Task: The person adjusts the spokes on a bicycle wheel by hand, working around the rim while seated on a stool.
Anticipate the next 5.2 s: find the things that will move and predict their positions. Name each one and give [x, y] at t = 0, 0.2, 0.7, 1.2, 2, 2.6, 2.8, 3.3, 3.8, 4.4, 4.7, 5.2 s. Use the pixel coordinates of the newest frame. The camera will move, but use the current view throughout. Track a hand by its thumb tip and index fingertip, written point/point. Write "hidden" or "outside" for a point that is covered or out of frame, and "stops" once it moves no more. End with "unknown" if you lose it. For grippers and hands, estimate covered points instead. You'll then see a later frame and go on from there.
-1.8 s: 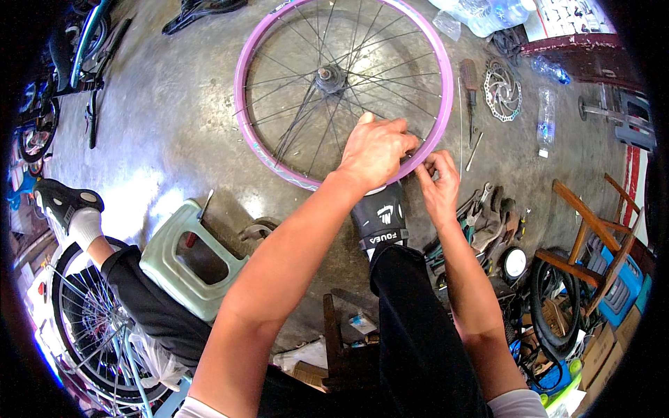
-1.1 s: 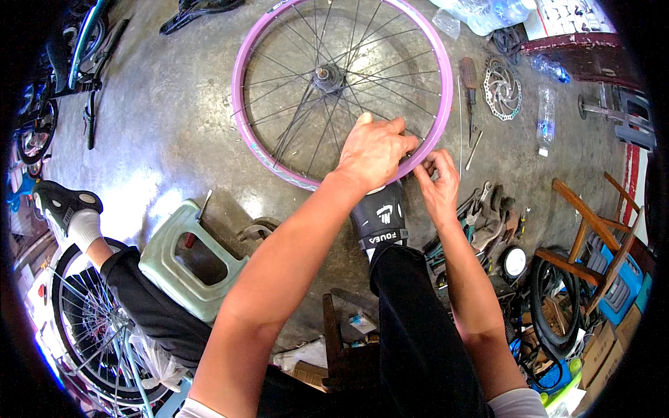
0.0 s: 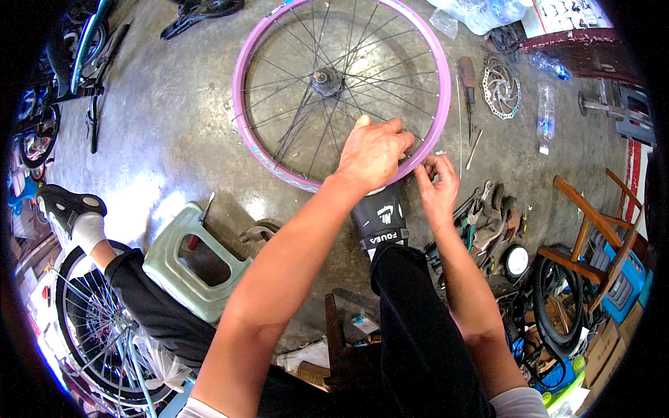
right hand: [416, 165]/[422, 163] [415, 165]/[420, 165] [415, 168]/[416, 163] [412, 167]/[412, 167] [410, 169]/[418, 167] [411, 165]/[409, 164] [411, 165]/[409, 163] [406, 166]/[412, 168] stops

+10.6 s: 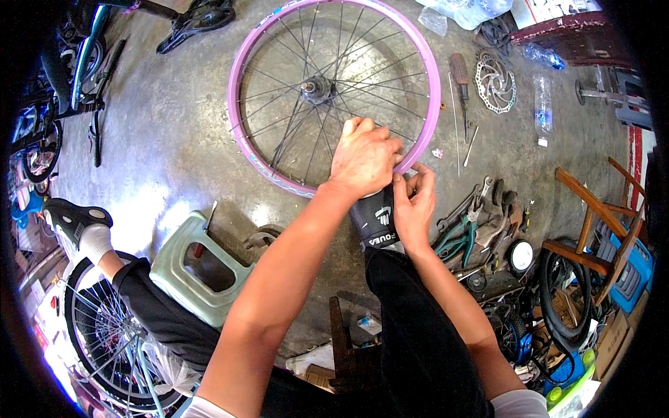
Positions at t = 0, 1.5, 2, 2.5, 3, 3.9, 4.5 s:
left hand: [394, 158]/[395, 154] [392, 146]/[394, 136] [366, 129]/[357, 138] [372, 132]/[365, 147] [378, 134]/[375, 149] [388, 164]/[381, 161] [381, 157]/[374, 155]
right hand: [397, 177]/[411, 166] [406, 164]/[418, 152] [427, 121]/[431, 108] [428, 191]/[425, 179] [438, 179]/[431, 177] [409, 78]/[409, 75] [408, 77]/[411, 74]

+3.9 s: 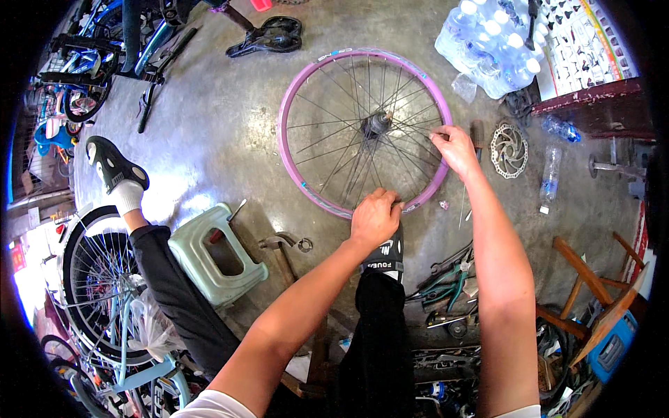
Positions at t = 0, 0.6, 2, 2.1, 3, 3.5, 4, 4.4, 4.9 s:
left hand: [400, 205]/[395, 201] [396, 198]/[391, 195] [397, 198]/[394, 197] [395, 194]/[393, 194] [401, 175]/[395, 182] [400, 175]/[395, 181] [402, 178]/[395, 182] stops
right hand: [434, 135]/[435, 132] [433, 135]/[436, 133] [418, 169]/[424, 170] [408, 177]/[414, 179] [414, 207]/[407, 216] [423, 213]/[417, 212] [425, 220]/[416, 217] [418, 224]/[416, 217] [420, 219]/[419, 215]

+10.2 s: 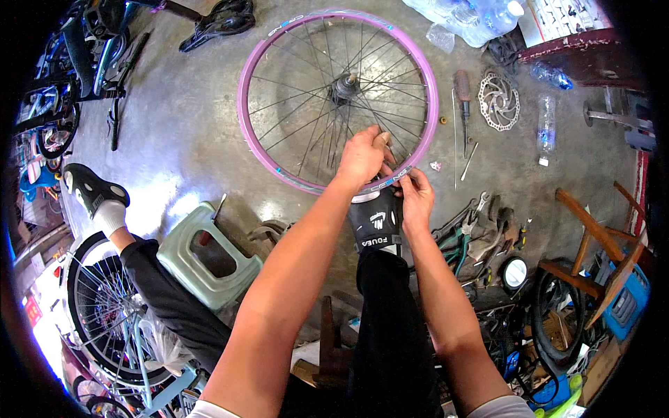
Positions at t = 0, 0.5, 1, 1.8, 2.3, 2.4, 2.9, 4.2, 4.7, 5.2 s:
left hand: [386, 134]/[387, 143] [384, 118]/[393, 125] [382, 120]/[390, 125] [383, 122]/[384, 122] [381, 122]/[383, 122] [381, 122]/[383, 123] [381, 124]/[382, 124] [381, 122]/[381, 123] [381, 124]/[381, 124] [378, 132]/[377, 128]
right hand: [402, 172]/[402, 168] [426, 147]/[424, 142] [424, 151]/[422, 145] [423, 155]/[422, 150] stops

